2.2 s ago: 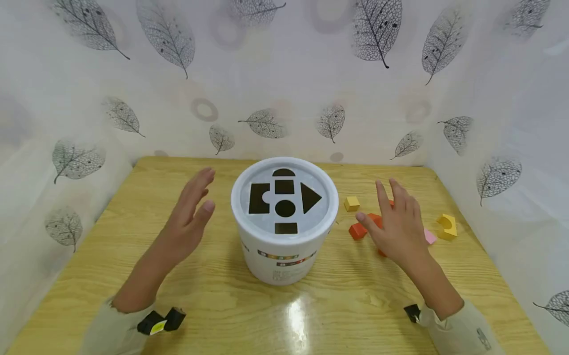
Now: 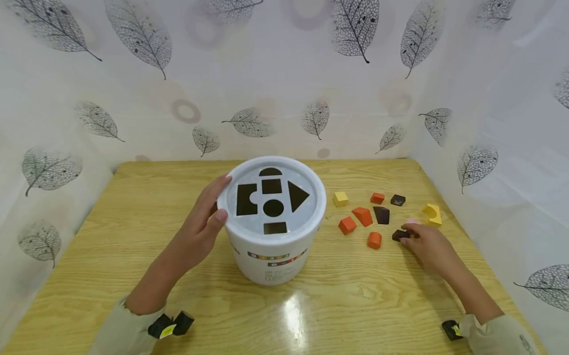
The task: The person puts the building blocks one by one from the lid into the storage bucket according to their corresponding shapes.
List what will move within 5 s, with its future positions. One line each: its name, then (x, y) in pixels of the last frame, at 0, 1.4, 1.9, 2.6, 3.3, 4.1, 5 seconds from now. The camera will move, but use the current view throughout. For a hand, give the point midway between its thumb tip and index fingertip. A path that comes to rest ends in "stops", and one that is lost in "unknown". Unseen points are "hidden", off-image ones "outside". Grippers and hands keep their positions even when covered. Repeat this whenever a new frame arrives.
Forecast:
dark brown rectangular block with a plus sign: (401, 235) (392, 222) (368, 200) (322, 194) (283, 213) (275, 224) hidden
right hand: (401, 235) (394, 219) (372, 198) (330, 194) (288, 217) (280, 224) (281, 224)

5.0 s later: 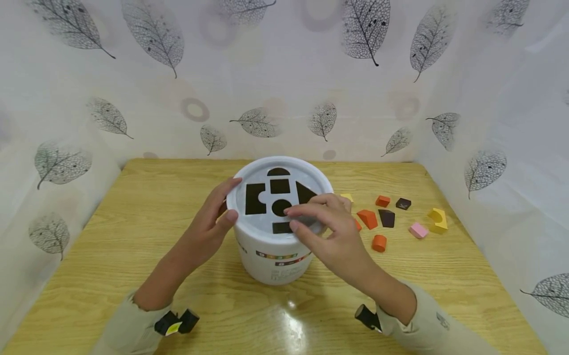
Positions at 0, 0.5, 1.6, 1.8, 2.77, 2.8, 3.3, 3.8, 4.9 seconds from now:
right hand: (290, 223) (323, 210) (376, 208) (376, 210) (368, 216) stops

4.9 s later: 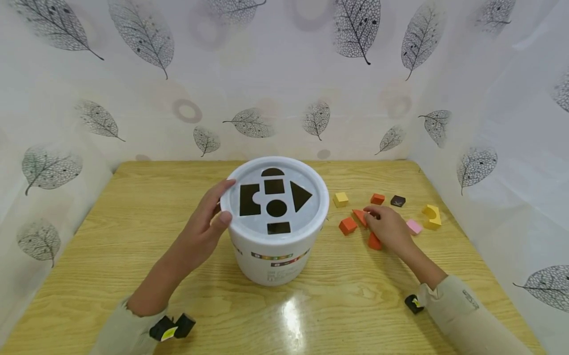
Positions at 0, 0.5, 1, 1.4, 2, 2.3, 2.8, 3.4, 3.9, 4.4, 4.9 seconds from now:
orange triangular block: (361, 216) (360, 215) (361, 214) (361, 209) (356, 198) (352, 191) (337, 181) (305, 186) (301, 187) (296, 194) hidden
right hand: (364, 213) (362, 214) (362, 215) (364, 209) (359, 197) (356, 190) (343, 182) (311, 186) (306, 187) (301, 190) (305, 189)

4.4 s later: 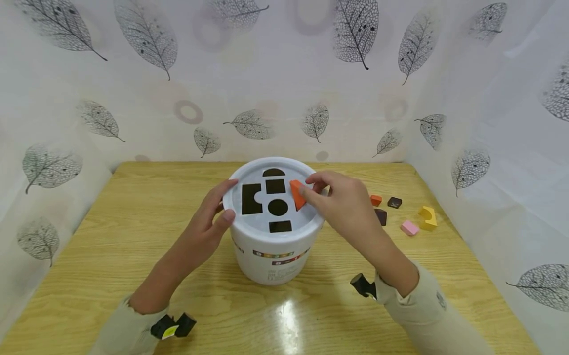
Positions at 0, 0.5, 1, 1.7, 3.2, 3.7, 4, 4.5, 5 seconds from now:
orange cube block: (345, 226) (345, 226) (345, 226) (345, 226) (346, 224) (353, 205) (351, 190) (323, 179) (294, 179)
right hand: (302, 189) (306, 189) (327, 179) (355, 198) (346, 224) (355, 205) (354, 190) (325, 178) (294, 178)

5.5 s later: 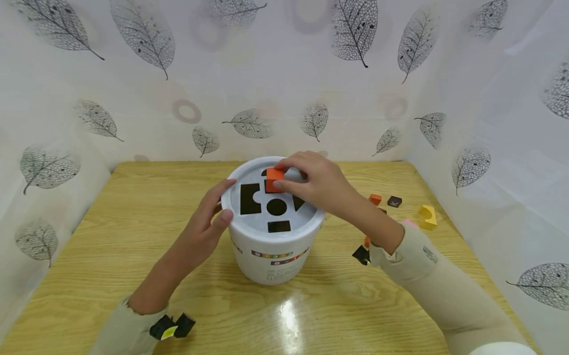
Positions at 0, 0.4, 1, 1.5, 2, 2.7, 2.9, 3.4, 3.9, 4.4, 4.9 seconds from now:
right hand: (274, 178) (272, 182) (315, 166) (362, 181) (380, 202) (376, 213) (377, 213) (380, 208) stops

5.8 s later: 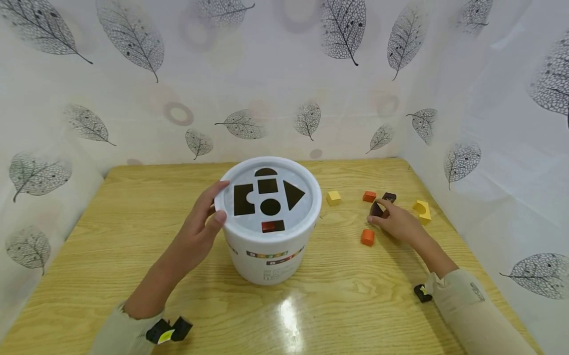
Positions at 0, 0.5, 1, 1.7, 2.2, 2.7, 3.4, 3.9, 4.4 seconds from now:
dark brown triangular block: (379, 210) (375, 211) (369, 207) (354, 192) (342, 177) (311, 178) (294, 191) hidden hidden
right hand: (372, 209) (371, 209) (368, 204) (352, 192) (340, 177) (309, 178) (292, 191) (292, 193) (321, 178)

